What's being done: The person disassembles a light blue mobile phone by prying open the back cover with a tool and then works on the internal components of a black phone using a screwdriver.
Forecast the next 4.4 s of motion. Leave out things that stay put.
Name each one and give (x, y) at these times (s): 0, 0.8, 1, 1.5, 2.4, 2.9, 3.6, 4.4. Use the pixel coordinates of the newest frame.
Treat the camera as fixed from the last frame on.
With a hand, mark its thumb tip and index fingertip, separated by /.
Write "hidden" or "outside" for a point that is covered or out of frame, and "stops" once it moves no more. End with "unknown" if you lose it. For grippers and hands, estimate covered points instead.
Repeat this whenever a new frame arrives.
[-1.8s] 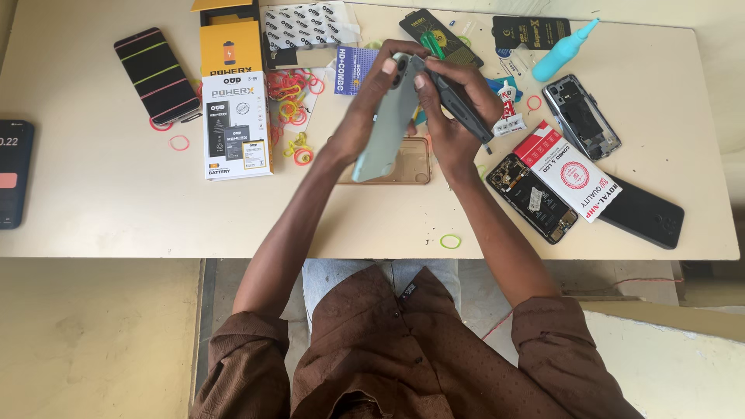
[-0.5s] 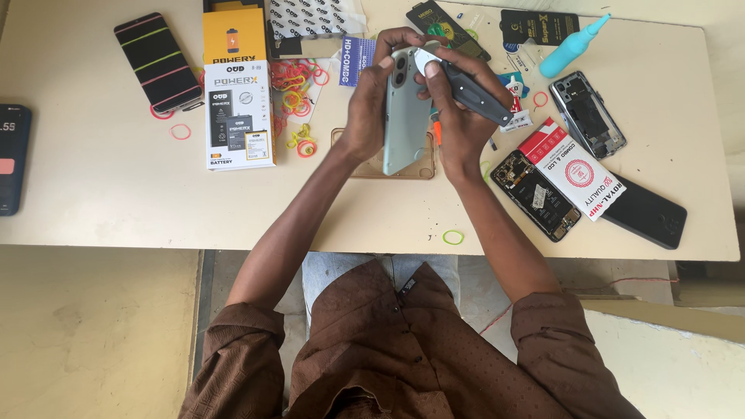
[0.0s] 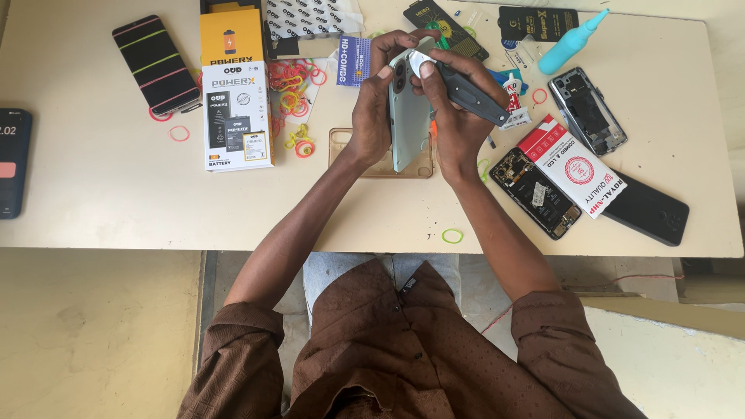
light blue mobile phone: (409, 111) (401, 110) (395, 117) (376, 125) (405, 110) (401, 101) (395, 119) (399, 114)
black-handled pry tool: (462, 90) (458, 94) (460, 100) (463, 112) (454, 87) (451, 94) (453, 127) (461, 96)
left hand: (388, 73)/(411, 46) (388, 73)/(409, 53) (386, 67)/(416, 57) (389, 60)/(417, 61) (375, 65)/(399, 46) (381, 85)/(394, 45) (381, 76)/(411, 65) (377, 76)/(406, 63)
right hand: (426, 71)/(433, 56) (420, 76)/(431, 58) (419, 82)/(429, 63) (420, 87)/(418, 84) (426, 72)/(433, 51) (418, 78)/(423, 60) (416, 107)/(411, 100) (421, 82)/(434, 62)

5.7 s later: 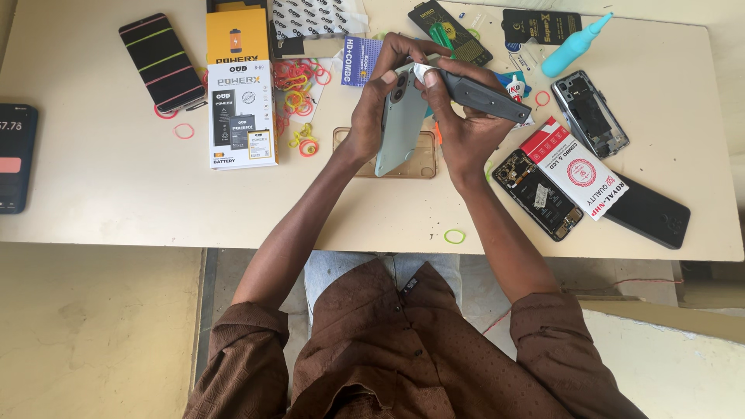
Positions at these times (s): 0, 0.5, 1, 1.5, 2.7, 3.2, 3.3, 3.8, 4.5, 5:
light blue mobile phone: (400, 119) (412, 115) (401, 125) (394, 133) (382, 137) (403, 127) (405, 123) (398, 106) (388, 101) (389, 99)
black-handled pry tool: (476, 95) (467, 98) (464, 103) (471, 98) (478, 103) (474, 92) (473, 89) (461, 97) (435, 116) (430, 123)
small round light blue cap: hidden hidden hidden (396, 196) (368, 199) (415, 173) hidden hidden hidden hidden
left hand: (391, 77)/(419, 65) (396, 84)/(413, 61) (388, 70)/(414, 65) (390, 60)/(413, 65) (398, 68)/(420, 80) (390, 71)/(418, 64) (393, 81)/(421, 59) (376, 92)/(388, 49) (375, 92)/(390, 61) (379, 91)/(388, 61)
right hand: (432, 82)/(447, 66) (425, 81)/(440, 65) (422, 84)/(437, 71) (428, 78)/(441, 62) (425, 98)/(435, 95) (431, 75)/(441, 58) (436, 73)/(450, 52) (433, 79)/(433, 66) (410, 100)/(426, 85) (403, 107)/(417, 97)

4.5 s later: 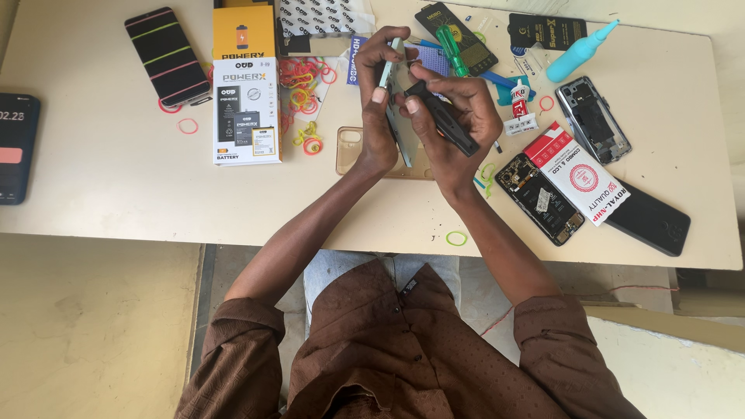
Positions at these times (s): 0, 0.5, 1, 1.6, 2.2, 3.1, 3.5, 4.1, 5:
light blue mobile phone: (393, 102) (394, 101) (394, 101) (399, 123) (372, 131) (404, 119) (403, 117) (403, 120) (367, 145)
black-handled pry tool: (440, 118) (435, 124) (440, 123) (438, 122) (458, 124) (447, 121) (444, 123) (444, 123) (462, 134)
left hand: (381, 92)/(396, 63) (385, 92)/(394, 63) (388, 95)/(396, 64) (388, 78)/(407, 62) (389, 58)/(410, 72) (387, 89)/(404, 64) (387, 95)/(403, 65) (392, 89)/(404, 59) (401, 93)/(430, 91)
right hand: (415, 102)/(432, 87) (408, 108)/(423, 99) (411, 105)/(425, 98) (411, 112)/(428, 106) (428, 112)/(423, 113) (405, 102)/(428, 91) (401, 107)/(424, 95) (406, 106)/(422, 95) (421, 138)/(422, 133)

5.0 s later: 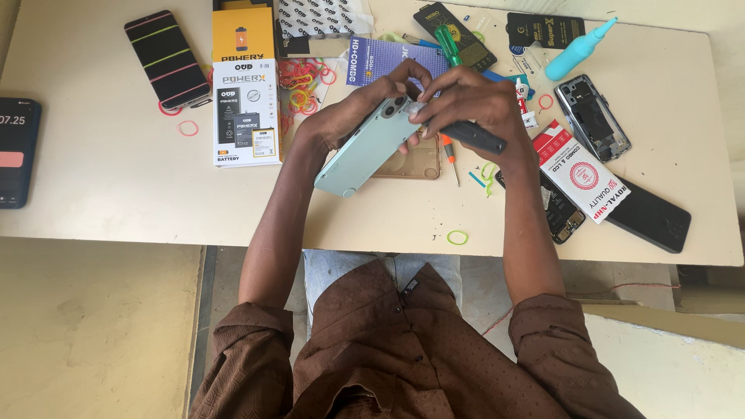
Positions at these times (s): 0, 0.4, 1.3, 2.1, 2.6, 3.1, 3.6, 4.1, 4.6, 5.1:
light blue mobile phone: (368, 143) (401, 119) (402, 120) (401, 120) (374, 121) (381, 124) (372, 136) (357, 94) (352, 86) (353, 72)
black-handled pry tool: (463, 132) (462, 91) (431, 118) (437, 125) (458, 99) (448, 127) (437, 130) (423, 140) (433, 113) hidden
small round light blue cap: (348, 192) (421, 164) hidden hidden hidden hidden hidden (378, 149) (385, 137) (406, 108)
left hand: (403, 90)/(432, 88) (376, 59)/(419, 41) (379, 72)/(415, 45) (386, 74)/(412, 36) (399, 43)/(404, 22) (401, 47)/(417, 38) (412, 57)/(428, 57) (325, 8)/(361, 11) (307, 11)/(356, 17) (291, 32)/(330, 6)
right hand: (422, 136)/(424, 131) (419, 89)/(439, 69) (392, 104)/(418, 92) (401, 105)/(412, 96) (426, 72)/(419, 51) (411, 84)/(417, 72) (415, 88)/(422, 77) (411, 143)/(407, 136) (424, 115)/(419, 99) (400, 113)/(393, 80)

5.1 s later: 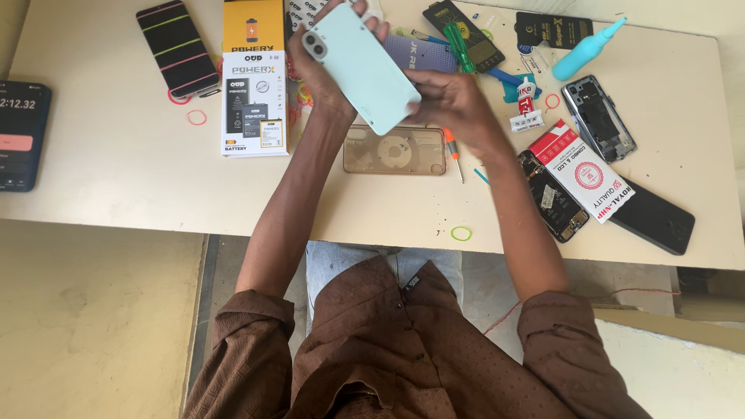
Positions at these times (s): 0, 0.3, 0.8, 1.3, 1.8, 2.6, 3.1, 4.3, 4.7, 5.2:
light blue mobile phone: (362, 68) (372, 45) (397, 43) (388, 44) (393, 25) (386, 36) (387, 34) (378, 29) (377, 31) (364, 19)
small round light blue cap: (413, 105) hidden hidden hidden hidden (408, 81) (411, 80) (417, 109) (416, 150) (416, 150)
left hand: (301, 26)/(341, 1) (372, 31)/outside (422, 73)/(391, 14) (415, 83)/(391, 28) (417, 72)/(396, 11) (408, 78)/(390, 20) (408, 77)/(388, 20) (377, 28)/(378, 7) (349, 8)/(390, 4) (350, 12)/outside
right hand: (408, 109)/(401, 76) (411, 81)/(412, 52) (425, 76)/(427, 59) (419, 84)/(418, 68) (434, 71)/(424, 58) (425, 74)/(416, 64) (413, 88)/(416, 61) (425, 121)/(422, 104) (426, 146)/(409, 125) (462, 59)/(451, 52)

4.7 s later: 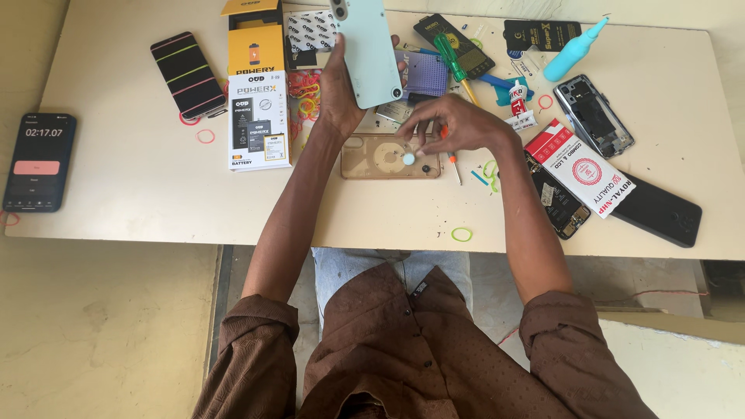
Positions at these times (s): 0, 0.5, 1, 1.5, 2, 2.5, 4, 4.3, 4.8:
light blue mobile phone: (368, 50) (356, 41) (365, 45) (354, 43) (366, 39) (370, 40) (372, 44) (373, 40) (378, 45)
black-handled pry tool: (420, 99) (420, 99) (431, 107) (481, 57) (482, 69) (479, 69) (462, 87) (450, 99) (457, 102)
left hand: (341, 33)/(379, 26) (341, 36)/(363, 19) (370, 56)/(350, 26) (367, 52)/(357, 25) (380, 57)/(379, 41) (386, 53)/(384, 41) (389, 40)/(379, 36) (360, 25)/(379, 24) (375, 19)/(374, 18)
right hand: (422, 152)/(404, 134) (449, 69)/(438, 64) (446, 117)/(444, 98) (468, 62)/(462, 59) (450, 63)/(458, 47) (443, 67)/(448, 51) (427, 75)/(434, 70) (427, 74)/(436, 69) (434, 75)/(440, 70)

